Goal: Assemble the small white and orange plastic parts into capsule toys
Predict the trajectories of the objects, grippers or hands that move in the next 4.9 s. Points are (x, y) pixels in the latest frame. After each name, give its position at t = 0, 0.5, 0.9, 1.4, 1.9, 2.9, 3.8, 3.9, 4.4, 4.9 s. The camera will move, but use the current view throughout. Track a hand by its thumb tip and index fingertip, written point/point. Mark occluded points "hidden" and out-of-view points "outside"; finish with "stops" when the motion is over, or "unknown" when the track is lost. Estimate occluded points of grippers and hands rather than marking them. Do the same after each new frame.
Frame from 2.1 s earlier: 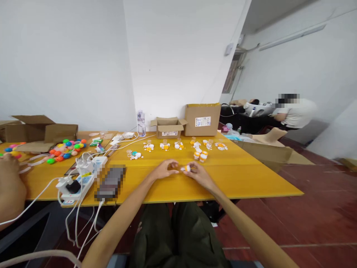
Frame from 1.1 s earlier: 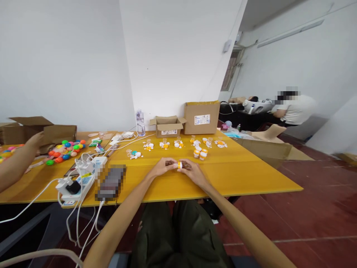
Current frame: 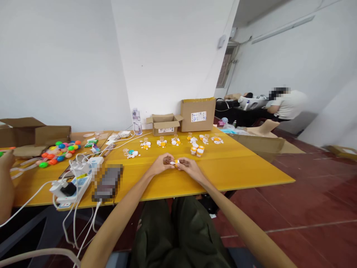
white and orange capsule toy: (176, 162) (210, 153) hidden hidden hidden (228, 157) stops
cluster of white and orange capsule toys: (197, 150) (197, 150) (197, 150) (196, 151) (210, 152) (218, 153) stops
left hand: (176, 169)/(173, 161) (176, 168)/(173, 159) (176, 167)/(173, 159) (176, 166)/(173, 160) (175, 165)/(173, 160) (162, 155)/(154, 148) (153, 143)/(150, 144) (153, 143)/(150, 144) (154, 146)/(153, 147) (155, 150)/(154, 150)
right hand: (175, 165)/(175, 163) (206, 154)/(203, 150) (203, 152)/(203, 144) (188, 153)/(189, 150) (204, 152)/(206, 150) (182, 159)/(179, 154) (185, 161)/(180, 152) stops

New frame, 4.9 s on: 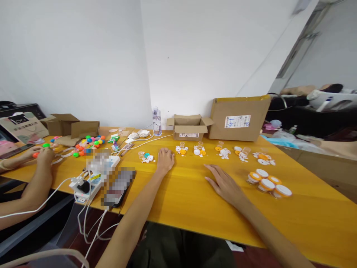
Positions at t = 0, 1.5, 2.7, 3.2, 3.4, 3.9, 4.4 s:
left hand: (173, 155)/(172, 154) (184, 174)/(185, 168) (180, 178)/(181, 158) (172, 173)/(178, 160) (173, 172)/(179, 159) (169, 167)/(176, 160) (169, 166)/(173, 163)
right hand: (207, 177)/(202, 164) (175, 165)/(176, 165) (184, 162)/(184, 164) (183, 165)/(181, 162) (179, 169)/(176, 164) (181, 171)/(177, 170) (175, 177)/(171, 176)

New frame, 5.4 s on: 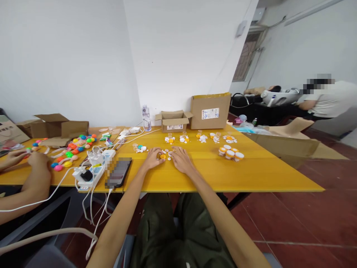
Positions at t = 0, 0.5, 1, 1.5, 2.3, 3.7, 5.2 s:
left hand: (163, 160)/(163, 155) (155, 156)/(161, 153) (156, 156)/(161, 150) (160, 156)/(163, 153) (160, 156)/(165, 157) (163, 156)/(166, 159) (158, 153)/(162, 153)
right hand: (173, 157)/(168, 156) (176, 157)/(170, 155) (173, 159)/(167, 160) (171, 160)/(164, 158) (171, 158)/(167, 157) (164, 166)/(161, 160) (171, 155)/(169, 156)

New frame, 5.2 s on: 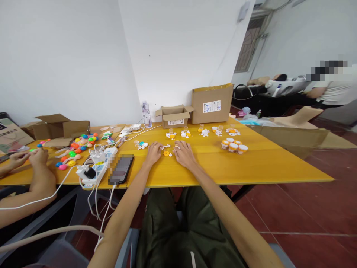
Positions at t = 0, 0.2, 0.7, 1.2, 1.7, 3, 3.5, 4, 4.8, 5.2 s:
left hand: (159, 150)/(164, 149) (159, 150)/(163, 148) (157, 150)/(161, 150) (164, 151)/(165, 149) (167, 153)/(167, 151) (171, 156)/(173, 150) (170, 157)/(170, 150) (158, 154)/(157, 154) (164, 153)/(163, 156) (168, 151)/(166, 156)

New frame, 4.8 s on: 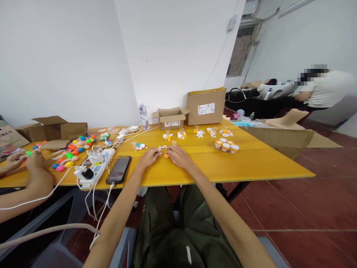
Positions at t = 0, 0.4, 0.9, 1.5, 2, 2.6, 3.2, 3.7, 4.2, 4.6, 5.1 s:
left hand: (161, 153)/(160, 157) (165, 151)/(163, 157) (167, 150)/(169, 153) (167, 150)/(169, 153) (165, 153)/(167, 155) (157, 150)/(160, 150) (155, 152)/(158, 152) (155, 152)/(158, 152) (155, 153)/(157, 152) (155, 154)/(158, 151) (166, 156)/(167, 151)
right hand: (167, 155)/(164, 157) (166, 154)/(164, 155) (166, 152)/(166, 155) (167, 152)/(167, 155) (169, 154)/(168, 157) (171, 152)/(167, 150) (169, 152)/(168, 154) stops

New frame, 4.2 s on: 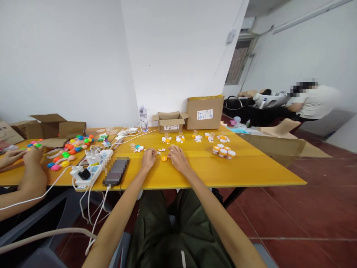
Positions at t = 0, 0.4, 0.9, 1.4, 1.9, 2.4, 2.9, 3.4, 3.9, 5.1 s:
left hand: (153, 155)/(156, 154) (153, 157)/(156, 154) (165, 159)/(166, 154) (166, 160)/(166, 157) stops

